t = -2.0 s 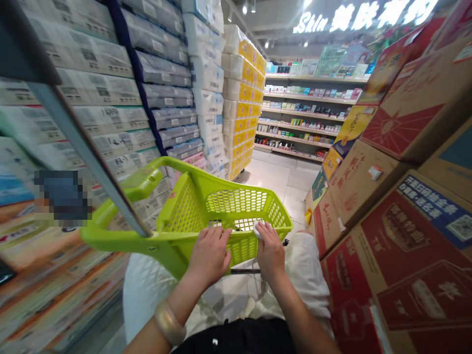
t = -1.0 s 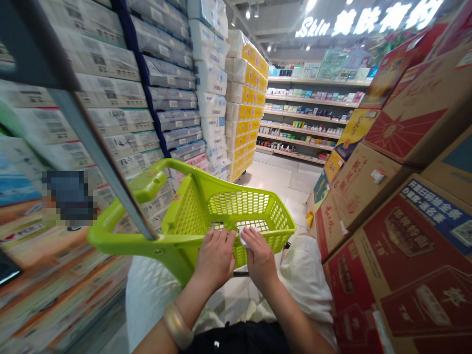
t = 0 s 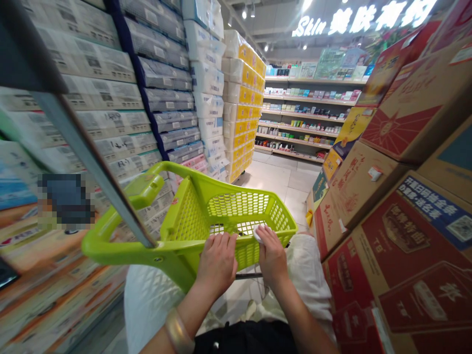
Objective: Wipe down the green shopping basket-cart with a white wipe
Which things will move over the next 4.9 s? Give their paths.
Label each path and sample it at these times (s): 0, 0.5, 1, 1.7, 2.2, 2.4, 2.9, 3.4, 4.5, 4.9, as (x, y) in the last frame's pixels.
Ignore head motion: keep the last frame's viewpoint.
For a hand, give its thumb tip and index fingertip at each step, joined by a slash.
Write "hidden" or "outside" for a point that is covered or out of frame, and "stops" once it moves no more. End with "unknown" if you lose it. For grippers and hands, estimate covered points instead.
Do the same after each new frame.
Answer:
white wipe: (257, 234) (255, 234) (240, 241) (242, 238) (242, 240) (256, 235) (246, 239) (243, 240) (252, 238) (264, 233)
right hand: (260, 242)/(250, 230) (257, 242)/(247, 231) (249, 249)/(238, 236) (250, 247)/(239, 234) (250, 248)/(239, 236) (258, 242)/(248, 232) (254, 247)/(244, 235) (250, 248)/(239, 237) (258, 246)/(247, 235) (268, 243)/(259, 231)

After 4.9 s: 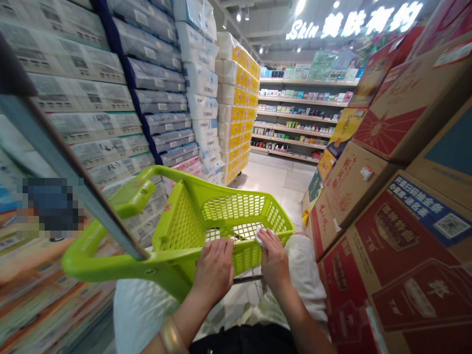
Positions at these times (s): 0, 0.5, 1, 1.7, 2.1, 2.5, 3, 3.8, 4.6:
green shopping cart: (204, 226) (207, 223) (215, 219) (221, 219) (221, 220) (222, 221) (218, 219) (207, 224) (208, 223)
white wipe: (259, 236) (271, 234) (279, 243) (258, 253) (268, 260) (247, 253) (254, 256) (276, 248) (260, 249)
left hand: (227, 263)/(234, 242) (218, 259)/(228, 241) (225, 248)/(230, 226) (240, 262)/(244, 240) (238, 264)/(244, 242) (237, 263)/(244, 245) (236, 246)/(239, 242) (240, 246)/(241, 244) (240, 249)/(243, 242)
right hand: (263, 245)/(253, 233) (273, 243)/(265, 231) (282, 251)/(274, 238) (264, 263)/(254, 249) (277, 272)/(264, 258) (253, 263)/(240, 251) (262, 267)/(250, 253) (282, 260)/(273, 245) (268, 261)/(257, 247)

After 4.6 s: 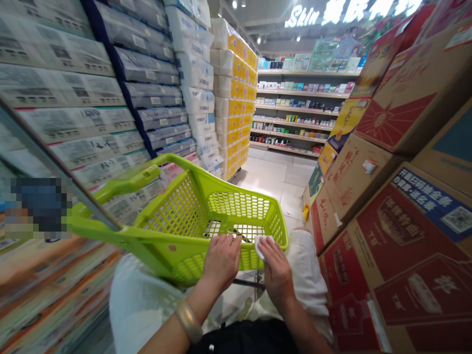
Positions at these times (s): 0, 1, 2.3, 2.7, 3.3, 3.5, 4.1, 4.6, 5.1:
green shopping cart: (206, 220) (208, 222) (222, 210) stops
white wipe: (260, 246) (272, 249) (269, 245) (256, 242) (242, 247) (242, 251) (253, 246) (241, 257) (233, 264)
left hand: (239, 246)/(242, 238) (241, 253)/(245, 245) (228, 236)/(237, 219) (221, 234)/(230, 213) (228, 254)/(243, 231) (229, 255)/(238, 233) (235, 260)/(235, 242) (233, 263)/(232, 248) (233, 265)/(230, 251)
right hand: (267, 257)/(256, 243) (279, 260)/(268, 248) (274, 254)/(265, 244) (263, 252)/(253, 241) (249, 256)/(238, 247) (251, 259)/(237, 251) (257, 259)/(245, 248) (250, 266)/(237, 257) (245, 272)/(231, 264)

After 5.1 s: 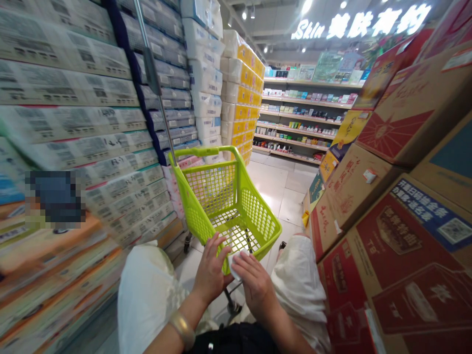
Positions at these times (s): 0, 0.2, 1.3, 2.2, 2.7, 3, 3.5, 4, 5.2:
white wipe: (235, 265) (252, 253) (254, 254) (247, 259) (237, 266) (240, 263) (242, 263) (263, 249) (248, 258)
left hand: (234, 265)/(232, 252) (235, 265)/(231, 255) (239, 269)/(230, 267) (227, 255)/(230, 265) stops
right hand: (246, 274)/(233, 264) (255, 267)/(242, 255) (259, 266)/(247, 253) (255, 269)/(242, 257) (250, 274)/(236, 265) (251, 273)/(238, 262) (252, 274)/(239, 263) (266, 262)/(256, 250) (258, 269)/(246, 259)

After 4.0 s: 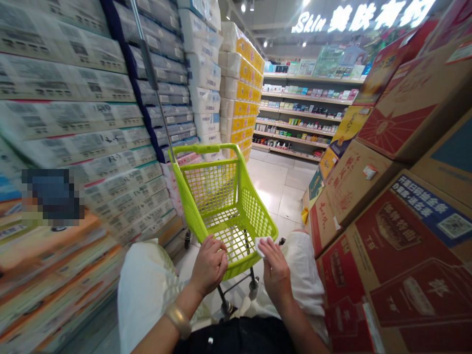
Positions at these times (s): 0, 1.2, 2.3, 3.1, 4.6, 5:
white wipe: (261, 245) (247, 254) (265, 246) (252, 254) (249, 260) (253, 260)
left hand: (225, 253)/(227, 263) (225, 254)/(227, 263) (224, 255)/(226, 265) (225, 255)/(226, 264) (224, 262)/(235, 260) (226, 267)/(237, 265)
right hand: (265, 258)/(254, 246) (256, 264)/(244, 255) (269, 258)/(258, 248) (259, 266)/(245, 251) (258, 270)/(243, 258) (264, 270)/(249, 257)

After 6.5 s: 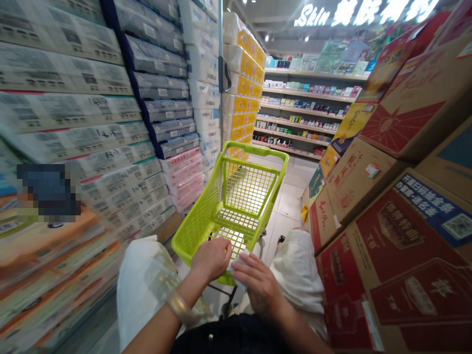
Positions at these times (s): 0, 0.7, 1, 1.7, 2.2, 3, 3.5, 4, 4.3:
white wipe: (235, 267) (242, 249) (245, 243) (233, 266) (236, 253) (244, 241) (229, 263) (230, 257) (227, 264)
left hand: (229, 245)/(228, 252) (227, 247)/(226, 253) (225, 248)/(225, 253) (225, 249)/(224, 255) (224, 248)/(225, 252) (223, 245)/(224, 248) (219, 251)/(222, 253) (214, 253)/(218, 256) (214, 254)/(218, 256)
right hand: (246, 277)/(231, 271) (248, 263)/(234, 260) (252, 254)/(236, 250) (242, 273)/(225, 272) (244, 260)/(229, 259) (249, 254)/(234, 250) (240, 267)/(224, 266) (241, 262)/(225, 262) (239, 268)/(222, 268)

